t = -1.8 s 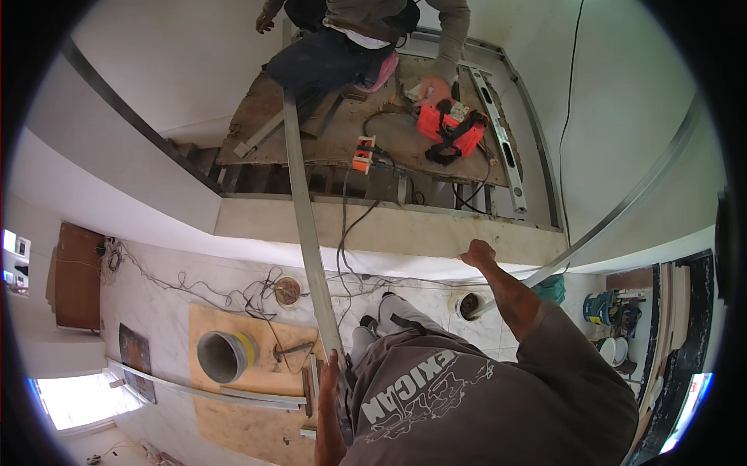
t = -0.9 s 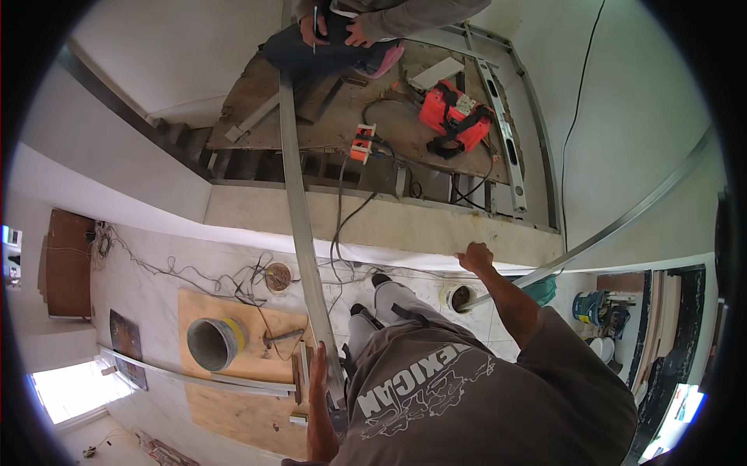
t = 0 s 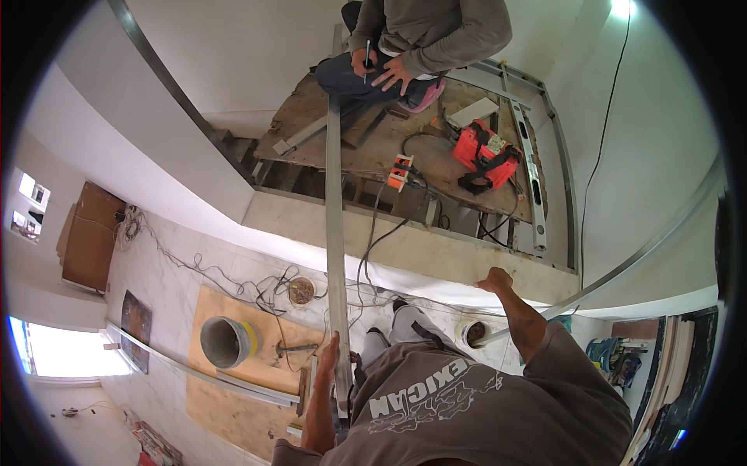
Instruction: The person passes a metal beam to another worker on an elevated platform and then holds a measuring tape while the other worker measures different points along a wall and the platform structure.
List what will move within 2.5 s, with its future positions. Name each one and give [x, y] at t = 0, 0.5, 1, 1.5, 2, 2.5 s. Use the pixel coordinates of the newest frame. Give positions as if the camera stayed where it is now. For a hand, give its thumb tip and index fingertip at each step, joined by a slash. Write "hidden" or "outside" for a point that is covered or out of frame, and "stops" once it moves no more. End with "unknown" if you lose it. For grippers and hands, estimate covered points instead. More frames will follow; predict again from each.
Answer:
long gray metal beam: [334, 204] [334, 217] [336, 226] [333, 226] [336, 227] [336, 213]
left hand: [335, 331]/[348, 342] [335, 342]/[352, 355] stops
right hand: [477, 283]/[491, 275] [475, 286]/[496, 267] [476, 286]/[496, 269] [476, 286]/[497, 262] stops

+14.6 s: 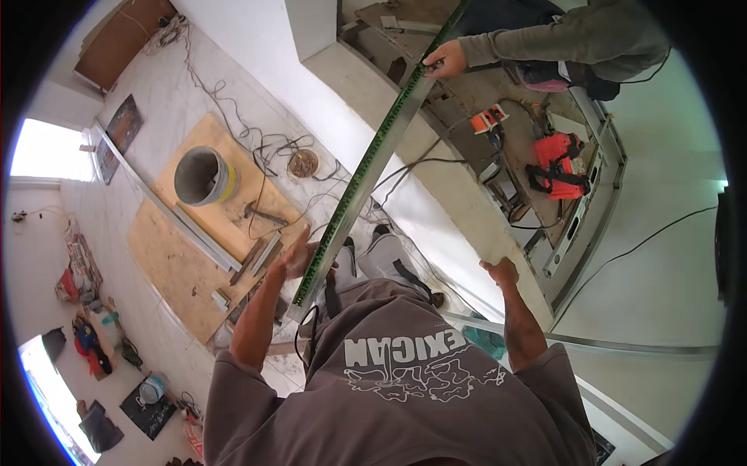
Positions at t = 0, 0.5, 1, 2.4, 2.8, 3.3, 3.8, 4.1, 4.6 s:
long gray metal beam: [379, 161] [366, 194] [362, 185] [379, 141] [380, 138] [384, 133] [391, 129] [390, 135] [390, 136]
green measuring tape: [373, 149] [373, 149] [373, 149] [369, 133] [374, 134] [380, 127] [387, 123] [385, 129] [384, 131]
left hand: [308, 220]/[339, 246] [313, 230]/[322, 247] [274, 313]/[282, 312] [283, 265]/[287, 266] [287, 265]/[288, 266] [289, 262]/[287, 268] [297, 269]/[293, 277] [299, 270]/[293, 278] [300, 269]/[299, 270]

